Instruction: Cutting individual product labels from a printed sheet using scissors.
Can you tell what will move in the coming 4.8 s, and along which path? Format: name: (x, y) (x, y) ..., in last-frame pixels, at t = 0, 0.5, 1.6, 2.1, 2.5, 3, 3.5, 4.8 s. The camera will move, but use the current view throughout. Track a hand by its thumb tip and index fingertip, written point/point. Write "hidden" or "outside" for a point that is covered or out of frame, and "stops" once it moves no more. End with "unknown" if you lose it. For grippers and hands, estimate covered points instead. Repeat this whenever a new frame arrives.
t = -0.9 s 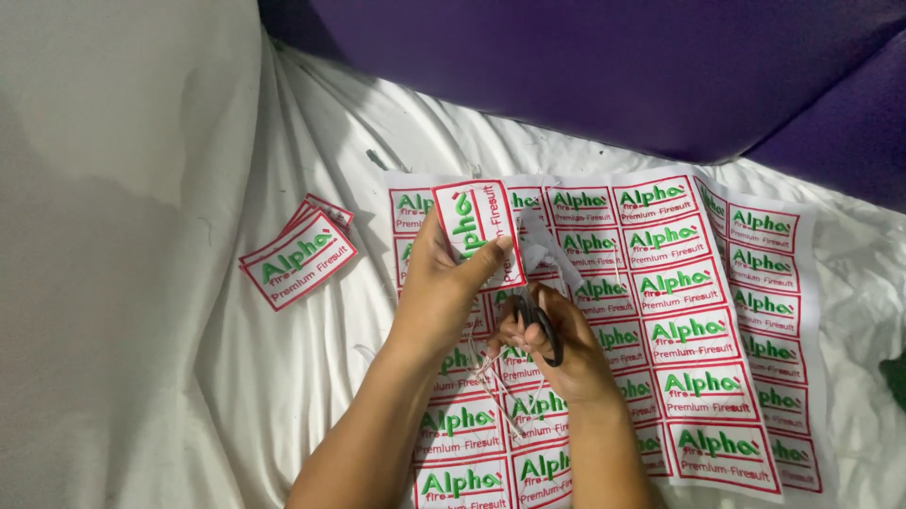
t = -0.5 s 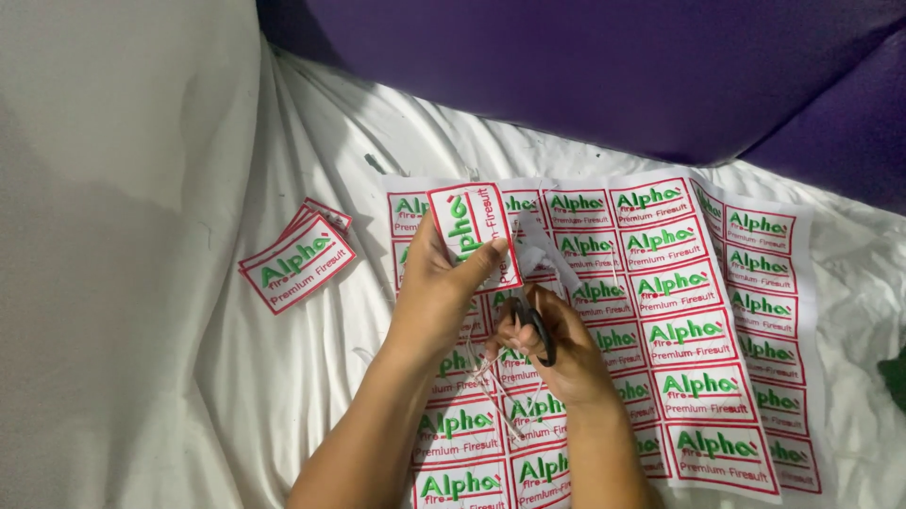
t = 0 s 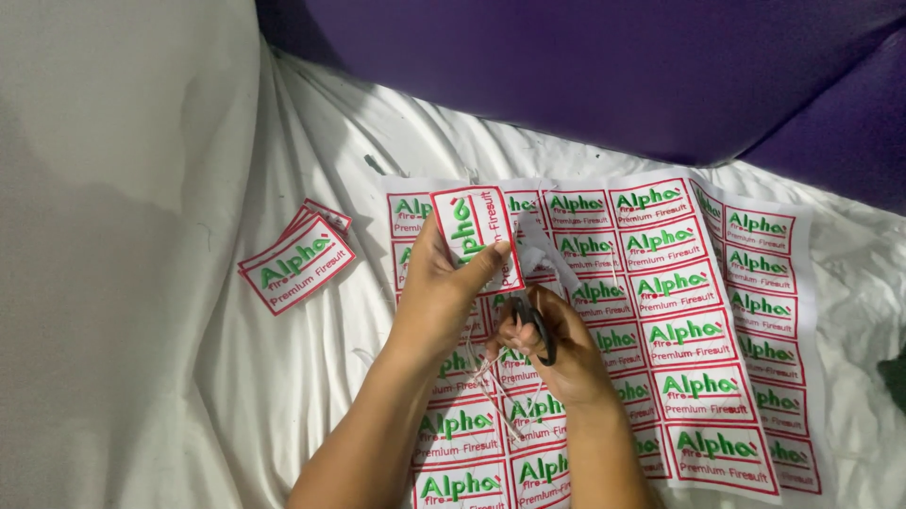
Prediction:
red and green Alpha label: (477, 240) (466, 248) (470, 253) (475, 255) (481, 260) (479, 261) (481, 267) (490, 266)
black-handled scissors: (522, 305) (515, 310) (518, 313) (521, 314) (526, 317) (526, 316) (531, 322) (541, 320)
left hand: (505, 247)/(486, 218) (482, 230)/(467, 216) (489, 234)/(474, 213) (493, 236)/(477, 213) (498, 242)/(485, 219) (502, 238)/(487, 219) (497, 236)/(493, 242) (509, 236)/(504, 242)

